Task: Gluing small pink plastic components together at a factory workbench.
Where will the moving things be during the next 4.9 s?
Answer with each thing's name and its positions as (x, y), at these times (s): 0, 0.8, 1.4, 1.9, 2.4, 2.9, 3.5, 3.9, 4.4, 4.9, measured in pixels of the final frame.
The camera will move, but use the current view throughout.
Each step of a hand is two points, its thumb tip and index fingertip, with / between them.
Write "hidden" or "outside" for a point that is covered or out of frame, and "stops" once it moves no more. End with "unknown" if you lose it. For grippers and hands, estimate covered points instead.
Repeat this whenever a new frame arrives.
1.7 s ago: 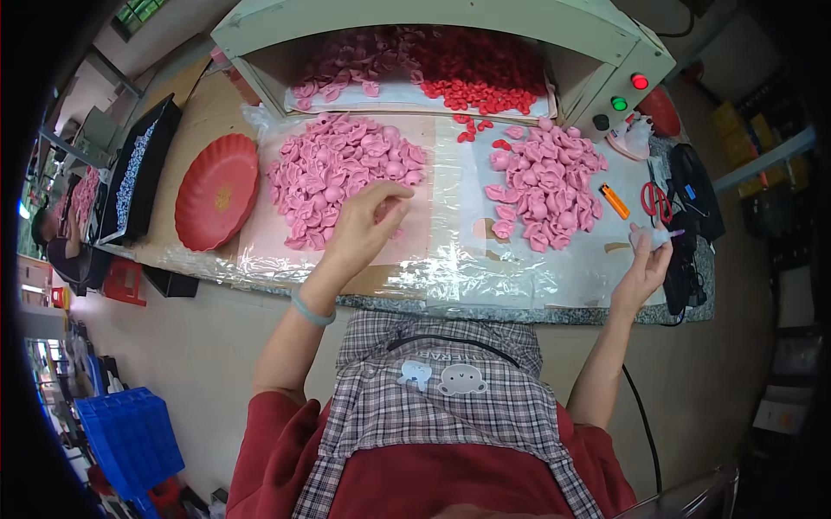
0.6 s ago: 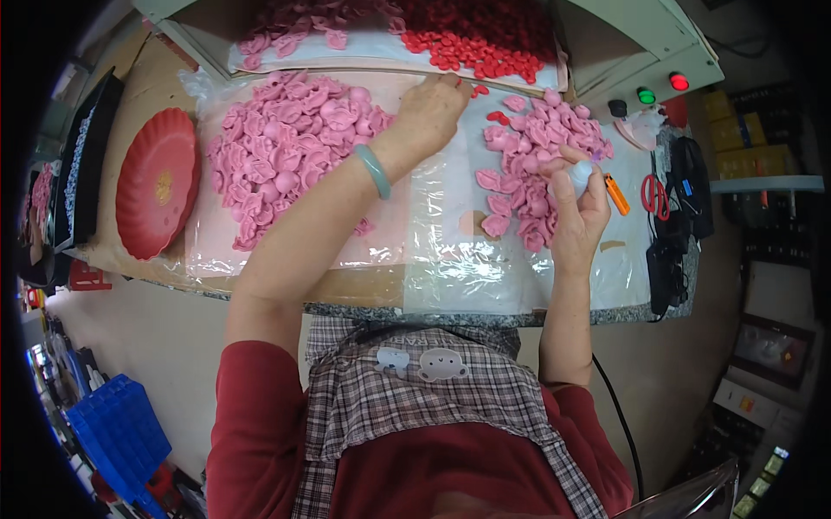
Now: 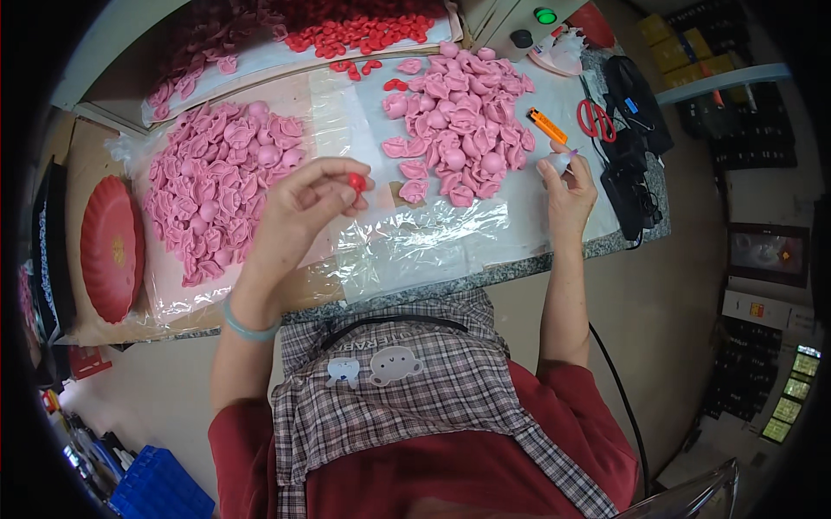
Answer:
translucent glue bottle with purple nozzle: (558, 162) (537, 185) (519, 196) stops
small red plastic bow: (357, 182) (380, 255) (390, 271) (419, 243) (399, 232) (370, 250) (367, 248) (370, 256) (368, 252) (369, 259)
pink plastic shell piece: (281, 233) (281, 233) (281, 233) (303, 237) (326, 241) (350, 246) (356, 253) (355, 257) (353, 253) (363, 264)
left hand: (350, 190)/(362, 172) (367, 257)/(371, 240) (379, 270)/(385, 256) (321, 255)/(318, 245) (286, 242)/(290, 226) (356, 259)/(353, 232) (365, 265)/(361, 237) (363, 268)/(355, 250) (351, 264)/(347, 252) (350, 263)/(350, 257)
right hand: (544, 162)/(555, 145) (521, 190)/(532, 172) (416, 270)/(408, 248) (420, 249)/(411, 229) (405, 237)/(398, 219) (377, 255)/(369, 237) (376, 251)/(369, 235) (376, 271)/(366, 249) (368, 270)/(366, 247) (363, 276)/(366, 257)

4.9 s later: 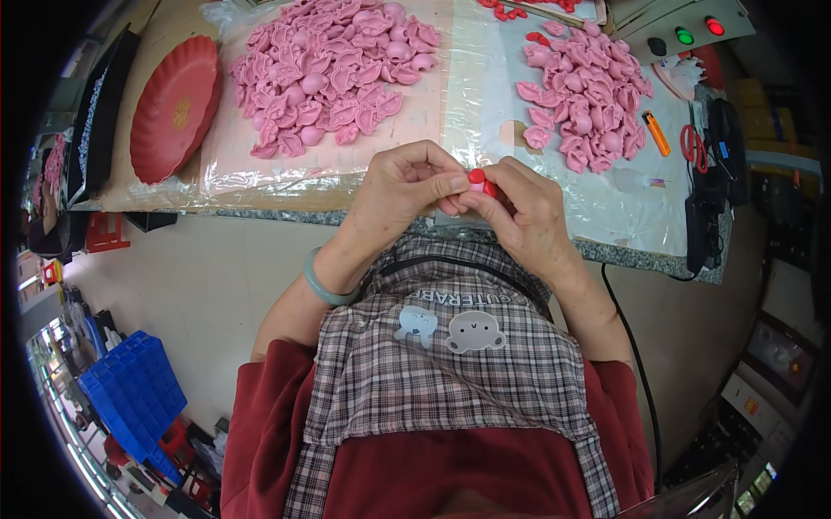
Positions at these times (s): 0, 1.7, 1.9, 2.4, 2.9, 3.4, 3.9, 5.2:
translucent glue bottle with purple nozzle: (631, 180) (630, 181) (631, 178) (698, 54) outside (685, 280) (588, 194) (569, 214)
small red plastic bow: (482, 182) (468, 182) (463, 185) (428, 171) (416, 189) (459, 168) (465, 203) (477, 214)
pink plastic shell piece: (474, 184) (474, 163) (472, 168) (442, 157) (424, 170) (455, 151) (463, 183) (479, 195)
left hand: (461, 178)/(461, 174) (449, 162)/(474, 142) (447, 165)/(475, 147) (409, 148)/(443, 133) (385, 164)/(422, 142) (436, 155)/(470, 134) (445, 204)/(475, 148) (462, 210)/(487, 170)
right hand: (469, 196)/(480, 179) (641, 195)/(671, 198) (620, 183)/(647, 180) (726, 78)/(716, 53) unknown

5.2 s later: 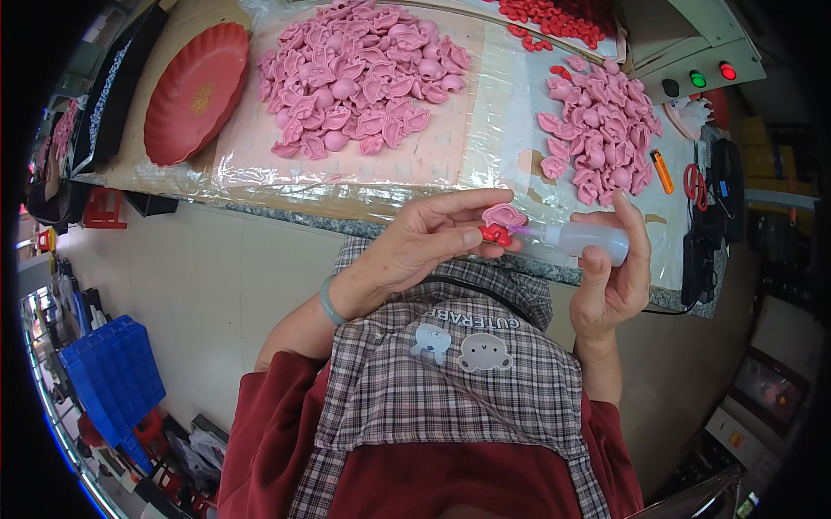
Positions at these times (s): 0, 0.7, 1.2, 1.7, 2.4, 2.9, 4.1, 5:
right hand: (592, 248)/(620, 190) (584, 248)/(616, 191) (564, 247)/(601, 197) (560, 250)/(600, 203) (564, 251)/(602, 203) (559, 249)/(599, 201) (559, 249)/(598, 204) (564, 252)/(602, 209)

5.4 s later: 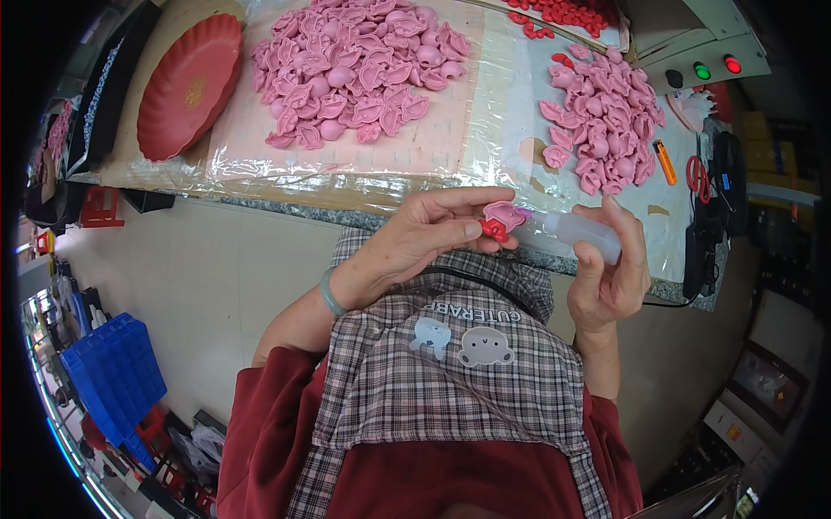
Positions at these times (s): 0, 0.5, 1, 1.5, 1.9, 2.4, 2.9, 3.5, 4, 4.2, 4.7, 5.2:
translucent glue bottle with purple nozzle: (582, 234) (577, 239) (575, 238) (578, 235) (580, 237) (581, 235) (580, 234) (569, 236) (569, 232) (573, 229) (562, 233) (572, 231)
small red plastic bow: (493, 230) (496, 226) (493, 221) (490, 216) (489, 217) (486, 213) (485, 211) (484, 210) (485, 215) (485, 214) (484, 208) (483, 206)
pink plastic shell piece: (504, 214) (501, 209) (499, 203) (496, 199) (494, 198) (492, 196) (490, 194) (490, 193) (490, 198) (490, 197) stops
left hand: (484, 223)/(510, 194) (485, 220)/(508, 190) (483, 218)/(503, 183) (480, 216)/(500, 177) (477, 214)/(498, 176) (473, 211)/(494, 173) (474, 211)/(493, 172) (472, 208)/(490, 169) (476, 210)/(494, 176) (476, 209)/(495, 177) (472, 210)/(490, 173) (468, 202)/(490, 170)
right hand: (570, 240)/(610, 199) (557, 246)/(603, 208) (556, 248)/(602, 210) (565, 243)/(604, 206) (566, 245)/(607, 210) (563, 241)/(608, 208) (560, 242)/(606, 207) (551, 245)/(591, 208) (557, 237)/(595, 200) (559, 233)/(595, 196) (545, 239)/(580, 202) (558, 236)/(593, 195)

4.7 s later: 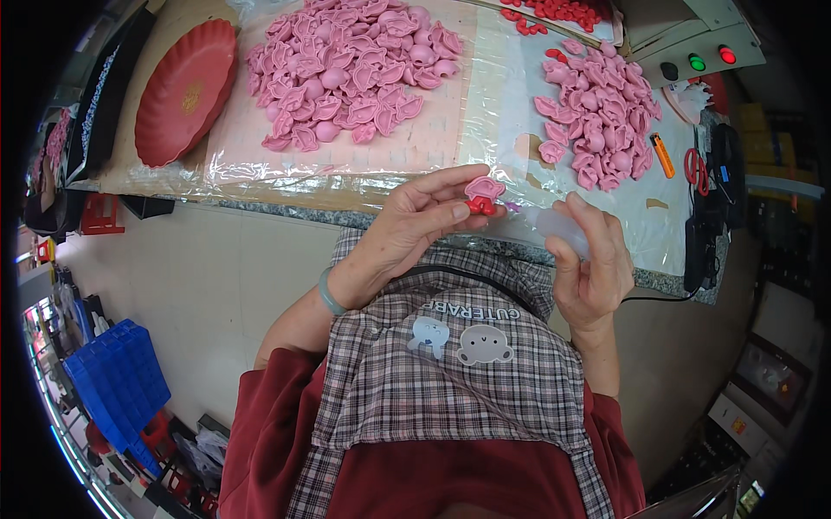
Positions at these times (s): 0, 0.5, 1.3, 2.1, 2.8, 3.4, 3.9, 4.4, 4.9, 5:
translucent glue bottle with purple nozzle: (558, 227) (569, 225) (578, 224) (566, 224) (586, 180) (530, 179) (510, 191) (424, 158) stops
small red plastic bow: (480, 205) (479, 203) (481, 209) (482, 211) (488, 229) (498, 264) (498, 278) (495, 281) (499, 271) (498, 271)
pink plastic shell piece: (484, 188) (484, 187) (488, 192) (490, 195) (495, 213) (507, 251) (509, 266) (507, 268) (510, 259) (507, 259)
left hand: (468, 207)/(486, 169) (464, 199)/(486, 166) (467, 204)/(488, 170) (470, 206)/(491, 174) (476, 224)/(499, 195) (485, 258)/(512, 231) (492, 276)/(520, 250) (485, 279)/(514, 253) (488, 269)/(515, 243) (487, 268)/(515, 243)
right hand: (541, 234)/(575, 195) (555, 230)/(589, 188) (584, 226)/(602, 185) (569, 230)/(588, 182) (570, 186)/(588, 153) (521, 188)/(529, 162) (503, 198)/(511, 173) (421, 174)/(418, 142) (560, 157)/(554, 137) (558, 161)/(554, 142)

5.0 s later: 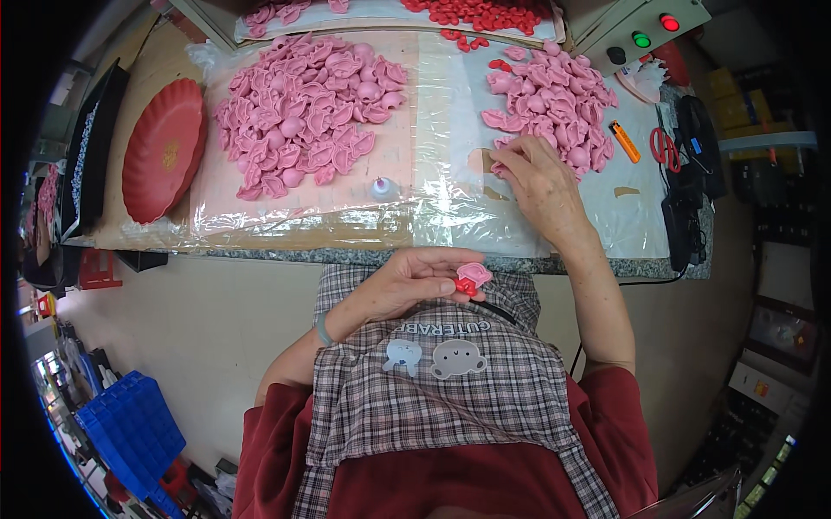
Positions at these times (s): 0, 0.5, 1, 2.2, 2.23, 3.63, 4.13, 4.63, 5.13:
small red plastic bow: (466, 285) (466, 277) (458, 267) (459, 256) (460, 256) (447, 256) (451, 253) (452, 250) (441, 252)
pink plastic shell piece: (474, 272) (473, 264) (466, 253) (466, 244) (467, 243) (456, 243) (461, 241) (462, 239) (452, 240)
pink plastic domed piece: (499, 167) (513, 185) (513, 183) (507, 201) (504, 205) (493, 223) (481, 244) hidden hidden
left hand: (454, 284)/(480, 257) (456, 273)/(479, 247) (445, 260)/(467, 234) (446, 250)/(466, 224) (446, 250)/(466, 224) (436, 247)/(455, 226) (442, 244)/(460, 224) (442, 243)/(459, 220) (428, 245)/(450, 220)
right hand: (513, 170)/(505, 152) (539, 195)/(532, 183) (518, 193)/(519, 172) (518, 210)/(512, 182) (515, 216)/(509, 186) (506, 232)/(500, 211) (496, 240)/(482, 221) (497, 241)/(480, 216) (472, 255)/(472, 232)

